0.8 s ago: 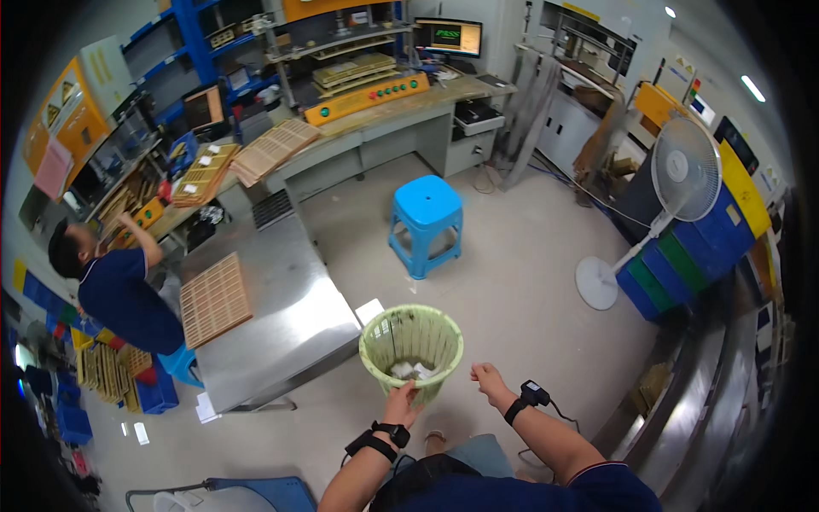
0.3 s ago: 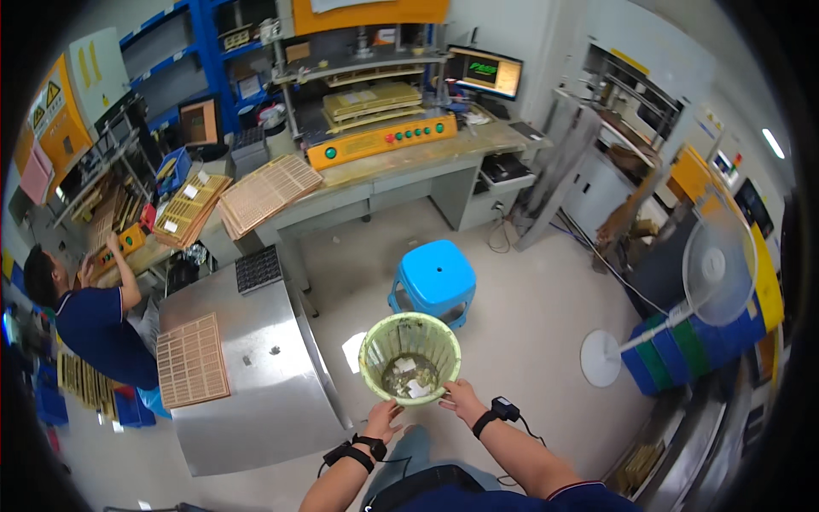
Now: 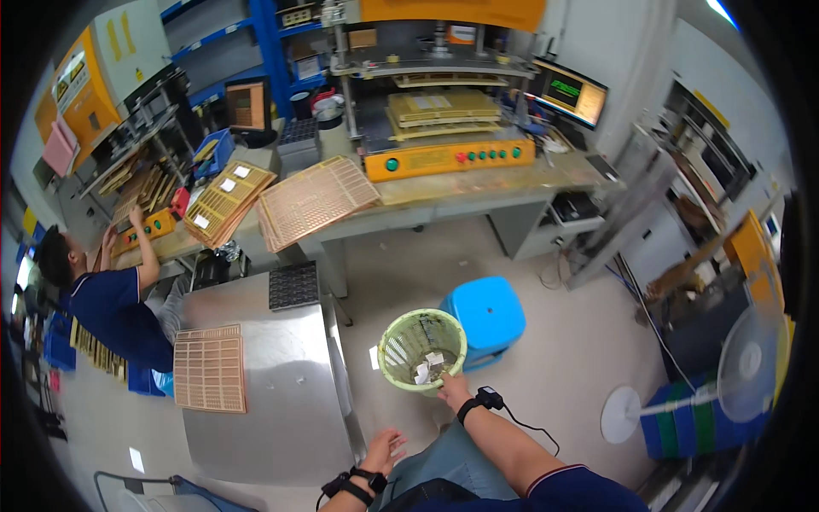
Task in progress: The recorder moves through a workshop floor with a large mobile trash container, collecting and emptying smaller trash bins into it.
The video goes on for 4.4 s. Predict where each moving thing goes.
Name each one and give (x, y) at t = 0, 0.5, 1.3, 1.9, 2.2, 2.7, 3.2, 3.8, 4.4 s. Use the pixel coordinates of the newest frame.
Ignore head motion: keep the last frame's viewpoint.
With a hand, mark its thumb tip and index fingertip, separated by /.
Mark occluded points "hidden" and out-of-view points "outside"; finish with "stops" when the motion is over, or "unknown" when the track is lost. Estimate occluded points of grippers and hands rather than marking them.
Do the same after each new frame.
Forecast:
small green mesh wastebasket: (422, 349) (392, 298) (367, 272) (367, 272) (367, 272) hidden hidden hidden hidden
large white trash bin: outside outside outside outside outside outside outside outside (161, 498)
left hand: (391, 433)/(393, 434) (400, 432)/(405, 434) (403, 426)/(407, 426) outside outside outside outside unknown
right hand: (438, 376)/(440, 374) (410, 321)/(411, 324) (391, 320)/(390, 321) (407, 431)/(414, 435) (382, 495)/(385, 494) outside outside unknown

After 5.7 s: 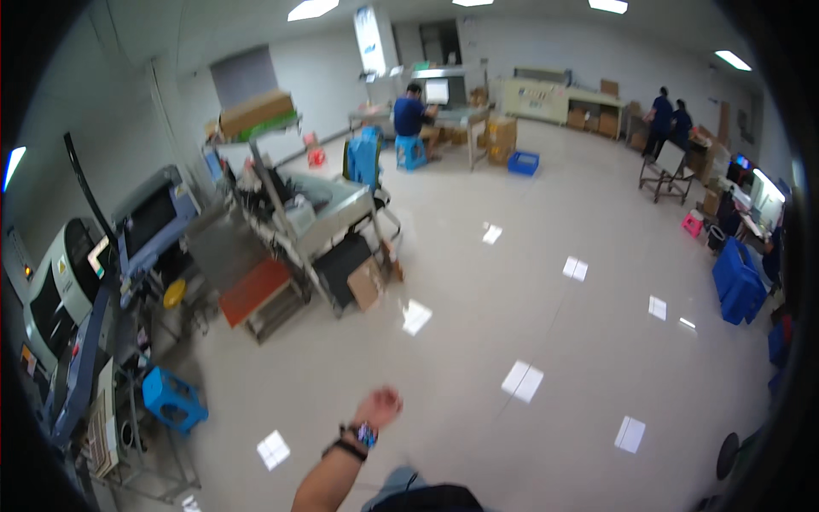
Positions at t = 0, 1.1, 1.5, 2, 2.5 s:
blue platform trolley: hidden (518, 510) (511, 491) (524, 497) hidden
left hand: (376, 392)/(383, 392) (345, 306)/(343, 312) (395, 272)/(396, 277) (408, 141)/(428, 150) (398, 108)/(403, 111)
right hand: (605, 430)/(610, 427) (535, 455)/(540, 467) (511, 452)/(516, 465) (541, 450)/(551, 458) (550, 245)/(554, 244)

